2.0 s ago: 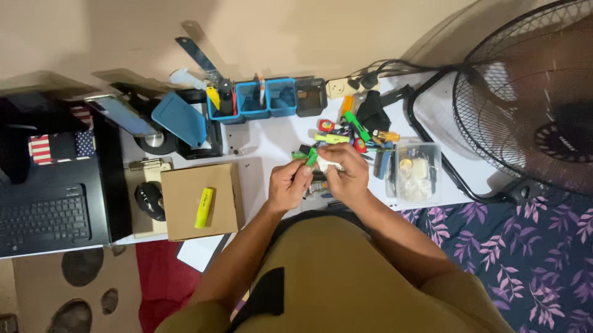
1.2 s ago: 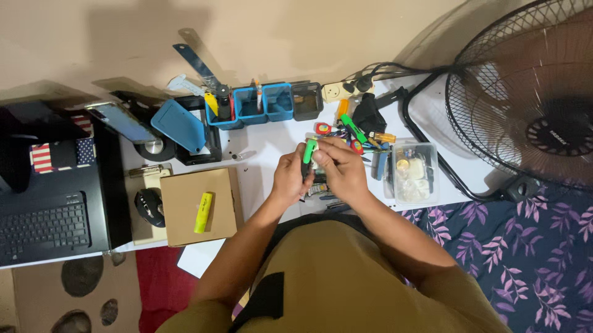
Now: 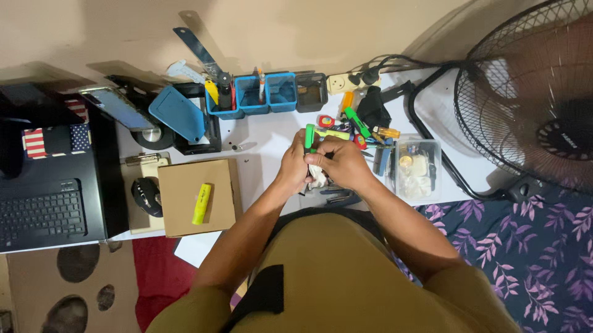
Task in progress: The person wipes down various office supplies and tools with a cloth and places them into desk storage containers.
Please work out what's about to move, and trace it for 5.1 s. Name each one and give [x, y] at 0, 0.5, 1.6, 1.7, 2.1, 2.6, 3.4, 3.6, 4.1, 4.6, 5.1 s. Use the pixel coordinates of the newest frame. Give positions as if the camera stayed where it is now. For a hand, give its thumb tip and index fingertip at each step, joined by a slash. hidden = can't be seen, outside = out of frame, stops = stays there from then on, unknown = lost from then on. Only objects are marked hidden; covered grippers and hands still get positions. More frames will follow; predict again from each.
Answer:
black marker with green cap: [309, 145] [303, 149] [293, 135] [292, 141] [292, 148] [285, 155] [286, 155] [289, 152] [248, 96] stops
small white cloth: [317, 176] [315, 175] [313, 156] hidden hidden hidden hidden hidden [310, 149] [303, 92] [285, 77]
left hand: [298, 132]/[313, 132] [307, 136]/[321, 136] [271, 126]/[305, 134] [274, 131]/[305, 140] [281, 137]/[300, 151] [284, 152]/[275, 145] [285, 167]/[286, 154] [291, 165]/[288, 158] [259, 97]/[250, 86] stops
right hand: [307, 159]/[317, 160] [304, 159]/[314, 156] [306, 158]/[305, 153] [303, 165]/[302, 152] [302, 166]/[308, 181] [312, 153]/[315, 162] [294, 141]/[311, 147] [297, 136]/[313, 144] [309, 145]/[306, 137] [284, 98]/[293, 79] [269, 76]/[274, 66]

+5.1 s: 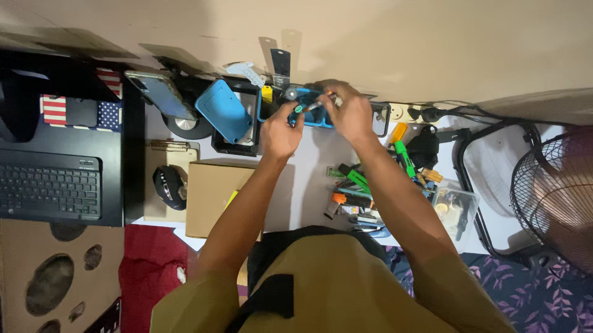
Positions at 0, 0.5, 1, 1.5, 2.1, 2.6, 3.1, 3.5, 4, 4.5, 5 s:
small white cloth: [337, 100] [341, 101] [344, 103] [348, 104] [350, 130] [350, 132] [427, 165] [425, 163] [422, 161] [393, 170] [390, 170]
green utility knife: [405, 159] [405, 159] [405, 159] [405, 159] [405, 159] [405, 159] [405, 159] [415, 160] [417, 152] [390, 150] [384, 149]
orange and white pencils: [318, 103] [353, 106] [339, 103] [339, 105] hidden hidden [368, 123] [368, 123] [364, 105] [365, 89] [367, 97]
left hand: [302, 113]/[297, 100] [298, 117]/[291, 105] [299, 117]/[292, 102] [324, 132]/[327, 118] [334, 128]/[332, 122] [333, 131]/[333, 119] [341, 158]/[342, 150] [351, 177]/[351, 172] [359, 123]/[359, 109] [360, 99]/[358, 91] [366, 105]/[365, 84]
right hand: [321, 95]/[328, 86] [359, 105]/[365, 94] [341, 106]/[335, 98] [342, 107]/[339, 92] [343, 130]/[347, 121] [344, 137]/[346, 118] [416, 161]/[422, 162] [407, 169]/[416, 162] [415, 160]/[415, 159] [394, 161]/[391, 158] [387, 161]/[383, 160]

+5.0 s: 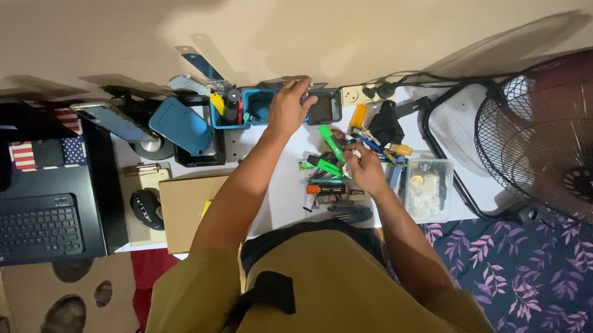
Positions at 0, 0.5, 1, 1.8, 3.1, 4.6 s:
small white cloth: [352, 161] [349, 162] [347, 163] [347, 161] [331, 142] [290, 157]
green utility knife: [332, 143] [330, 146] [328, 147] [326, 147] [308, 164] [283, 158]
orange and white pencils: [305, 95] [307, 89] [310, 92] hidden [296, 113] [296, 113]
left hand: [314, 101]/[309, 81] [313, 90]/[307, 85] [317, 93]/[311, 87] [312, 111]/[306, 100] [300, 154]/[301, 148] [290, 157]/[288, 149]
right hand: [347, 153]/[345, 152] [345, 155]/[342, 153] [343, 157]/[341, 155] [341, 155]/[339, 154] [330, 148]/[335, 132] [296, 174]/[294, 150]

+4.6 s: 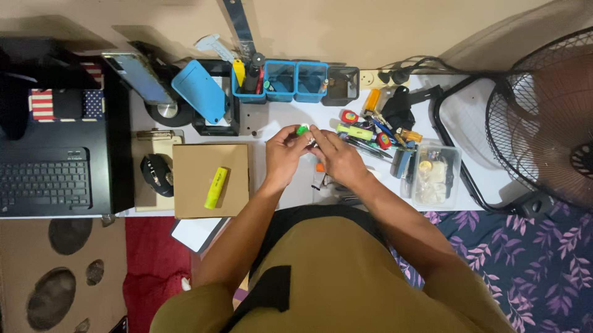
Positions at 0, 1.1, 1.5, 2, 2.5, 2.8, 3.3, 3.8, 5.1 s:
small white cloth: [309, 134] [337, 145] [341, 126] [306, 145] [320, 166] [327, 176] [320, 152] [332, 151] [367, 130]
green utility knife: [304, 132] [314, 135] [293, 138] [309, 162] [307, 165] [312, 166] [301, 141] [261, 77] [272, 72]
left hand: [306, 136]/[304, 129] [310, 136]/[313, 134] [289, 126]/[295, 120] [309, 148]/[311, 156] [314, 161]/[310, 155] [318, 167]/[314, 155] [292, 143]/[291, 134] [277, 85]/[277, 76] [277, 84]/[274, 80]
right hand: [312, 152]/[313, 126] [332, 151]/[332, 143] [366, 124]/[347, 119] [312, 146]/[312, 145] [312, 145]/[319, 161] [320, 162]/[314, 166] [326, 135]/[322, 147] [331, 135]/[333, 145] [367, 133]/[365, 129]

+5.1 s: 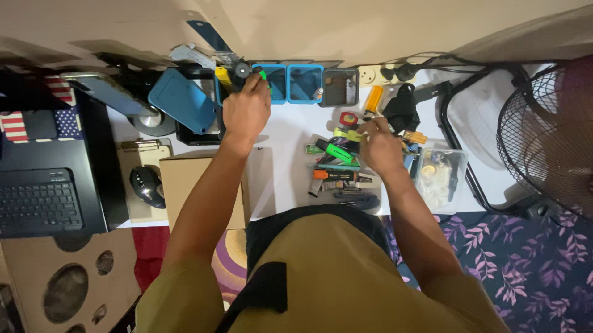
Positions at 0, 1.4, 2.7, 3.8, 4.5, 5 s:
small white cloth: [364, 133] [333, 144] hidden hidden hidden [371, 172]
green utility knife: [261, 76] [259, 91] stops
pale yellow highlighter with blue cap: [349, 135] [311, 164] [341, 200] [361, 177] [374, 175] [384, 177]
left hand: [267, 89]/[264, 85] [307, 147]/[318, 157] [334, 174]/[326, 173] [341, 179]/[338, 173] [333, 188]/[333, 192] [338, 179]/[345, 170]
right hand: [364, 137]/[362, 132] [343, 141]/[331, 123] [341, 171]/[333, 180] [355, 166]/[348, 149] [387, 141]/[383, 137] [396, 144]/[398, 134]

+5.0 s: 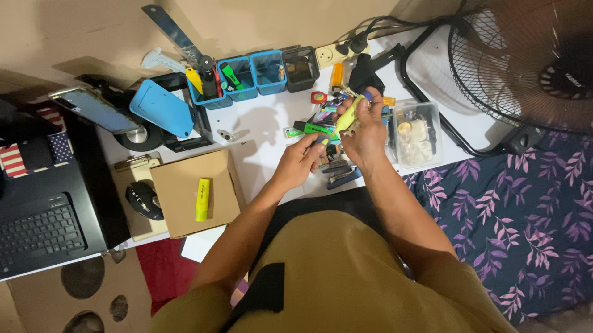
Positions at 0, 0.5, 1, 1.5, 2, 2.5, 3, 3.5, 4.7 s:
small white cloth: [350, 132] hidden hidden hidden [341, 107] hidden hidden hidden [287, 97]
pale yellow highlighter with blue cap: [350, 114] [337, 120] [332, 119] [317, 127] [315, 137] [306, 142] [306, 141] [299, 150] [273, 119]
left hand: [321, 146]/[327, 137] [319, 137]/[322, 133] [313, 134]/[314, 128] [314, 141]/[314, 139] [306, 146]/[305, 151] [308, 150]/[299, 143] [308, 149]/[294, 146] [298, 144]/[299, 158] [269, 138]/[258, 121]
right hand: [366, 99]/[366, 90] [346, 111]/[354, 100] [338, 112]/[348, 102] [321, 112]/[323, 111] [350, 97]/[343, 101] [316, 128]/[315, 130] [312, 135]/[311, 134] [302, 132]/[305, 136] [277, 110]/[278, 103]

